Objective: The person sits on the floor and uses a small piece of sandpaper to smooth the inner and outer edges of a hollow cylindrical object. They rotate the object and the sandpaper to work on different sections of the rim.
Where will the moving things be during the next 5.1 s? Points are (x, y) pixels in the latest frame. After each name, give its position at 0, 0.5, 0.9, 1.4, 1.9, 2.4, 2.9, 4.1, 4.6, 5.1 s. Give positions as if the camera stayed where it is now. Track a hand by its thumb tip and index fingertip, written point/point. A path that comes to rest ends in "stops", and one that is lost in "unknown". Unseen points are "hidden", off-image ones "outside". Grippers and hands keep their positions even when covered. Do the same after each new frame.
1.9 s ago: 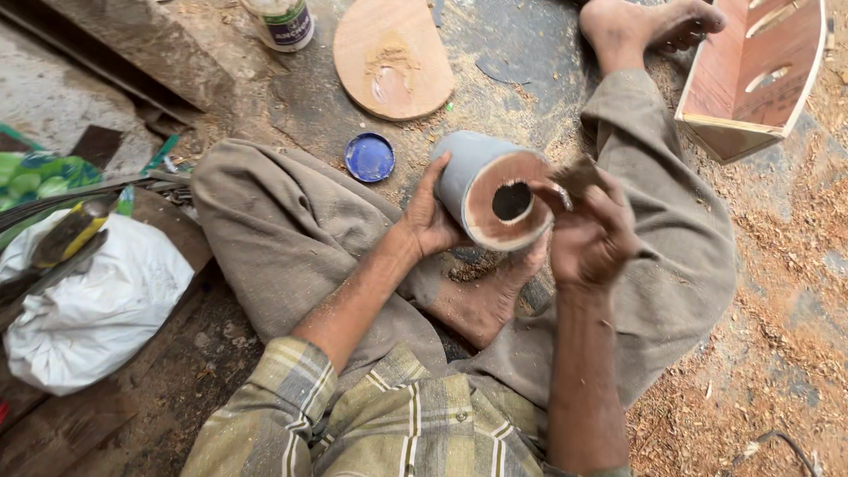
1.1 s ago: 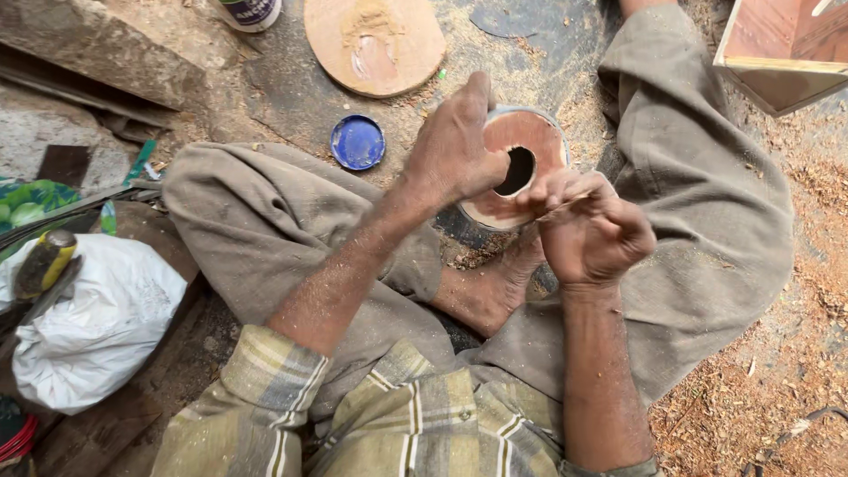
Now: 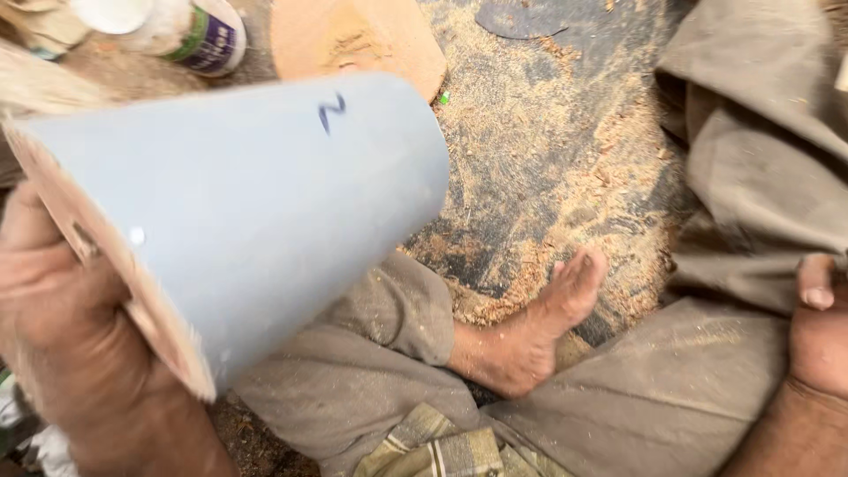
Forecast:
grey cylindrical pipe with wooden ring cap: (245, 212) (369, 100) (522, 158) (529, 127) (540, 125) (547, 124) (543, 117) (575, 99) stops
small flat brown sandpaper piece: (790, 305) (825, 307) (842, 227) (540, 230) (555, 188) (520, 258) (529, 282) hidden (330, 10) (303, 57)
left hand: (107, 333)/(45, 267) (317, 138)/(307, 39) (476, 139)/(485, 65) (503, 122)/(497, 54) (505, 121)/(497, 53) (513, 130)/(502, 63) (518, 123)/(499, 50) (328, 99)/(262, 37) (295, 41)/(298, 30) (287, 37)/(284, 33)

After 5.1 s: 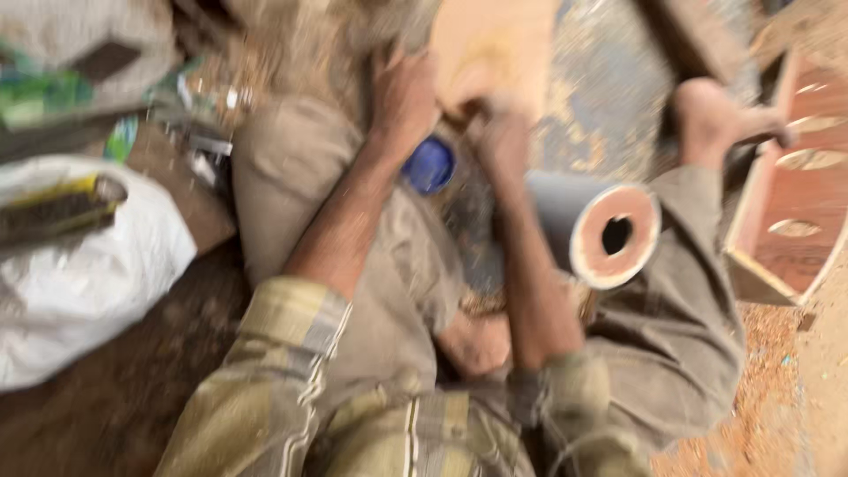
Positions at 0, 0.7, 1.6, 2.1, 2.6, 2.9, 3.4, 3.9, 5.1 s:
grey cylindrical pipe with wooden ring cap: (594, 227) (571, 245) (575, 239) (552, 234) (547, 226) (549, 233) (557, 220) (561, 229) (556, 224)
small flat brown sandpaper piece: (457, 115) (669, 283) (634, 303) (651, 366) (645, 306) (614, 339) (583, 300) (586, 329) (598, 326)
left hand: (437, 90)/(433, 84) (585, 246)/(585, 182) (579, 236)/(580, 188) (593, 231)/(615, 212) (568, 218)/(588, 186) (569, 212)/(584, 194) (575, 208)/(592, 182) (582, 191)/(583, 183) (579, 213)/(597, 191)
right hand: (464, 122)/(467, 116) (666, 310)/(682, 298) (646, 320)/(640, 305) (655, 377)/(662, 361) (636, 325)/(652, 313) (618, 336)/(631, 325) (585, 324)/(588, 304) (586, 325)/(589, 314) (608, 349)/(607, 336)

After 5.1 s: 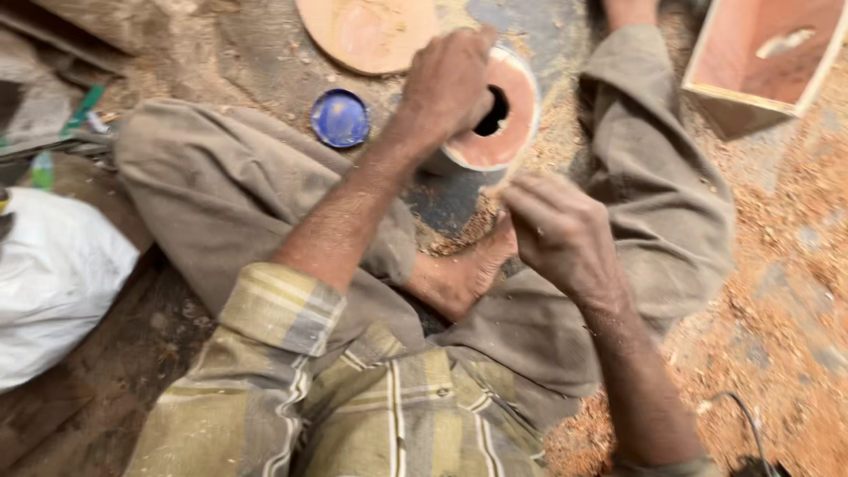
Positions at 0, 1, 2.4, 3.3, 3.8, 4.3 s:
grey cylindrical pipe with wooden ring cap: (488, 114) (487, 130) (481, 127) (489, 125) (487, 77) (478, 142)
small flat brown sandpaper piece: (501, 186) (555, 166) (432, 173) (456, 142) (458, 110) (536, 192)
left hand: (475, 82)/(484, 51) (480, 94)/(485, 80) (484, 94)/(486, 63) (483, 98)/(493, 58) (485, 98)/(496, 65) (494, 103)/(524, 65)
right hand: (521, 207)/(512, 192) (557, 175)/(556, 163) (440, 187)/(437, 170) (477, 177)/(469, 163) (471, 171)/(454, 147) (542, 192)/(532, 176)

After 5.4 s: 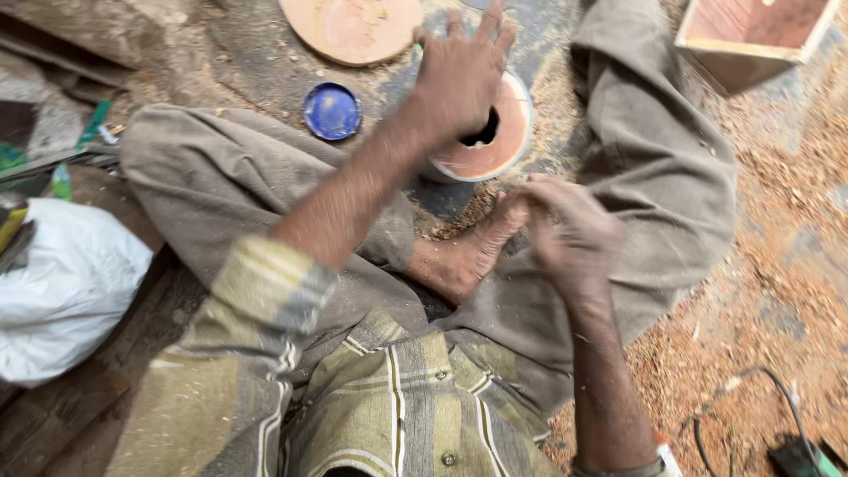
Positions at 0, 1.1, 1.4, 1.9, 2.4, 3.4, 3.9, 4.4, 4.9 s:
grey cylindrical pipe with wooden ring cap: (477, 130) (482, 122) (487, 122) (486, 131) (487, 134) (478, 91) (488, 103) stops
small flat brown sandpaper piece: (517, 188) (533, 120) (497, 178) (512, 93) (513, 99) (491, 53) (388, 77) outside outside
left hand: (474, 84)/(501, 20) (497, 66)/(496, 61) (501, 64)/(495, 68) (505, 75)/(496, 74) (499, 73)/(492, 73) (502, 70)/(498, 58) unknown
right hand: (540, 195)/(537, 178) (555, 150)/(552, 132) (504, 189)/(499, 174) (528, 116)/(521, 101) (530, 114)/(513, 101) (523, 81)/(505, 70) (402, 81)/(397, 65) outside outside

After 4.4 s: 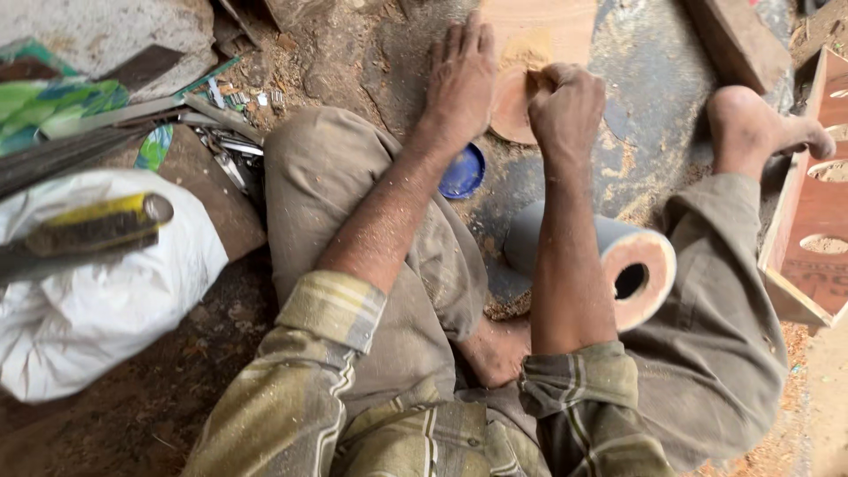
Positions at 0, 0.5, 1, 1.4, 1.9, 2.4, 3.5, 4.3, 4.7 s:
grey cylindrical pipe with wooden ring cap: (603, 268) (603, 268) (603, 268) (598, 278) (591, 273) (594, 270) (600, 277) (608, 286) (612, 279)
small flat brown sandpaper piece: (539, 80) (517, 70) (582, 287) (683, 327) (686, 335) (689, 312) (694, 307) (662, 381) (660, 316)
left hand: (474, 84)/(483, 18) (498, 81)/(490, 27) (489, 92)/(489, 57) (617, 296)/(643, 221) (604, 282)/(637, 223) (606, 278)/(633, 220) (598, 279)/(627, 219) (609, 278)/(631, 213) (602, 273)/(633, 215)
right hand: (551, 83)/(542, 77) (519, 78)/(518, 80) (613, 313)/(614, 287) (685, 342)/(701, 333) (691, 348)/(693, 337) (712, 322)/(711, 313) (691, 331)/(697, 319) (672, 379)/(672, 366) (674, 334)/(664, 325)

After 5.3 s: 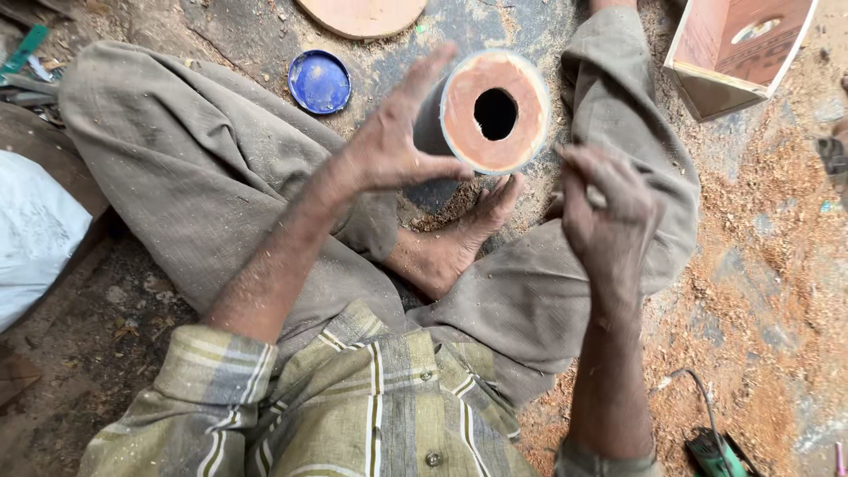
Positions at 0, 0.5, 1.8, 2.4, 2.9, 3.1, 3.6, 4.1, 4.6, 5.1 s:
grey cylindrical pipe with wooden ring cap: (485, 114) (489, 107) (476, 93) (486, 96) (498, 97) (492, 90) (495, 81) (510, 104) (533, 15) (384, 23)
small flat brown sandpaper piece: (562, 152) (550, 149) (512, 38) (524, 40) (535, 41) (563, 111) (462, 133) (578, 150) (644, 145) (614, 140)
left hand: (476, 174)/(450, 32) (469, 160)/(466, 49) (475, 153)/(430, 14) (480, 164)/(453, 33) (474, 170)/(460, 49) (478, 164)/(459, 40) (478, 167)/(454, 40) (500, 160)/(503, 61) outside (251, 27)/(294, 4)
right hand: (566, 163)/(563, 151) (563, 148)/(560, 139) (531, 24)/(538, 36) (533, 15)/(518, 21) (550, 37)/(546, 44) (573, 92)/(568, 89) (495, 163)/(483, 139) (593, 155)/(584, 150) (648, 151)/(652, 144) (623, 145)/(631, 139)

